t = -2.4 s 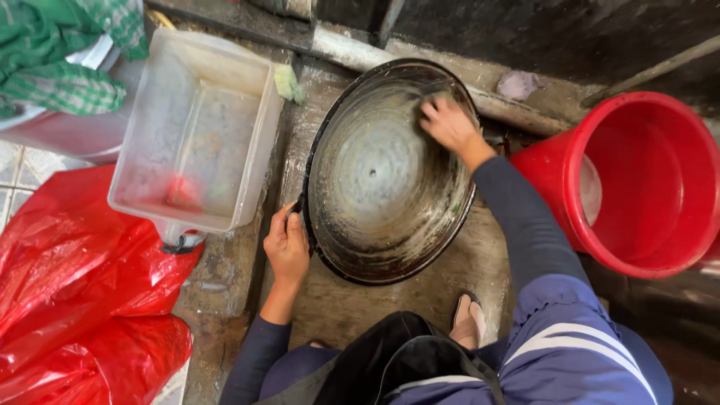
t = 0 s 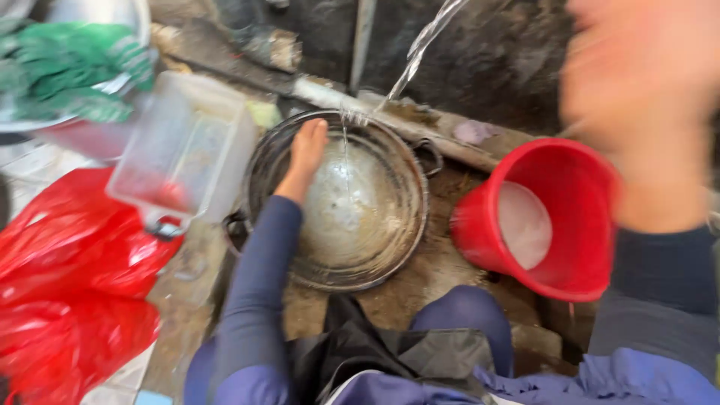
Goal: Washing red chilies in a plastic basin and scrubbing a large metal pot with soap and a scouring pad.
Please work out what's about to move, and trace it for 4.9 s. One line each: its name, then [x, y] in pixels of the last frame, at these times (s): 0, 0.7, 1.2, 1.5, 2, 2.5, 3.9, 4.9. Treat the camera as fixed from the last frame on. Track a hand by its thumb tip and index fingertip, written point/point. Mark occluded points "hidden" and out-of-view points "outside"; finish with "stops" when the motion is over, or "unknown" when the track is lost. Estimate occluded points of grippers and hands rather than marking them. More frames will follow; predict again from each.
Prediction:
large black metal wok: [335, 200] [335, 200] [335, 200] [335, 200] [326, 201] [368, 192] [352, 141] [366, 187]
left hand: [324, 124]/[324, 124] [318, 158]/[330, 159] [301, 157]/[298, 160] [299, 181]/[291, 178] [216, 244]/[203, 244] [242, 249]/[241, 244] [255, 229]/[249, 220] [199, 125]/[206, 131]
right hand: [643, 13]/[628, 20] [314, 182]/[307, 174] [311, 183]/[302, 177] [328, 173]/[320, 169] [423, 149]/[424, 155] [450, 96]/[445, 88] [474, 96]/[473, 93] [459, 150]/[469, 160]

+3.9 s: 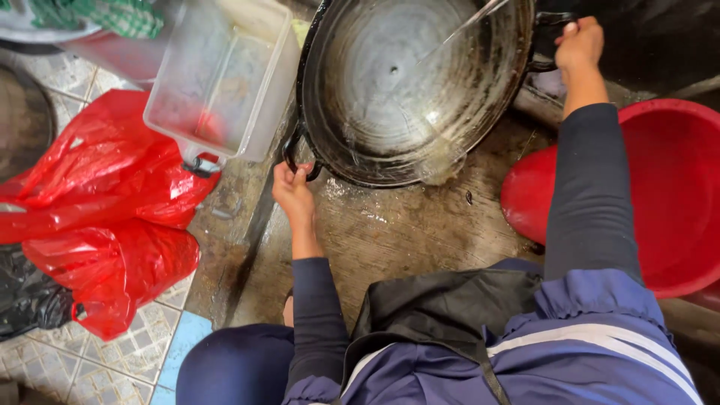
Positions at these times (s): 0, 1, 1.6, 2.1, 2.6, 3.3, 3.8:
large black metal wok: [414, 79] [424, 135] [484, 64] [466, 69] outside outside hidden
left hand: [302, 172]/[297, 162] [248, 51]/[256, 59] [343, 79]/[342, 73] outside/[495, 3] outside outside unknown
right hand: [574, 27]/[573, 23] [536, 98]/[546, 110] [632, 99]/[625, 102] [473, 64]/[463, 66] [485, 38]/[480, 22] outside [391, 83]/[403, 73]

